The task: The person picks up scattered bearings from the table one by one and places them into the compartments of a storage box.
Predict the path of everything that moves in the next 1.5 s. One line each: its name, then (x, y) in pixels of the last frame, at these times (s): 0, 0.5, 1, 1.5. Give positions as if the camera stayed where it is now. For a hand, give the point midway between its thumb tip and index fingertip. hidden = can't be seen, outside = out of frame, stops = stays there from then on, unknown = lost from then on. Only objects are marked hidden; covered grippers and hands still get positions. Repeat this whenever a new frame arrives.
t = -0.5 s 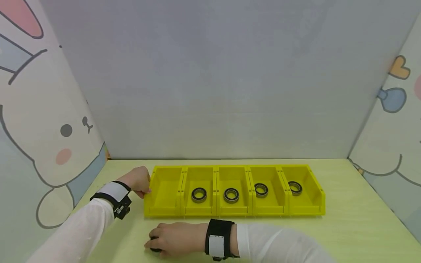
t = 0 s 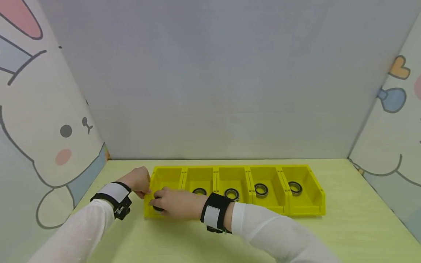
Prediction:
black and silver ring bearing: (159, 204) (160, 196) hidden hidden
right hand: (157, 201) (161, 192) (163, 190) unknown

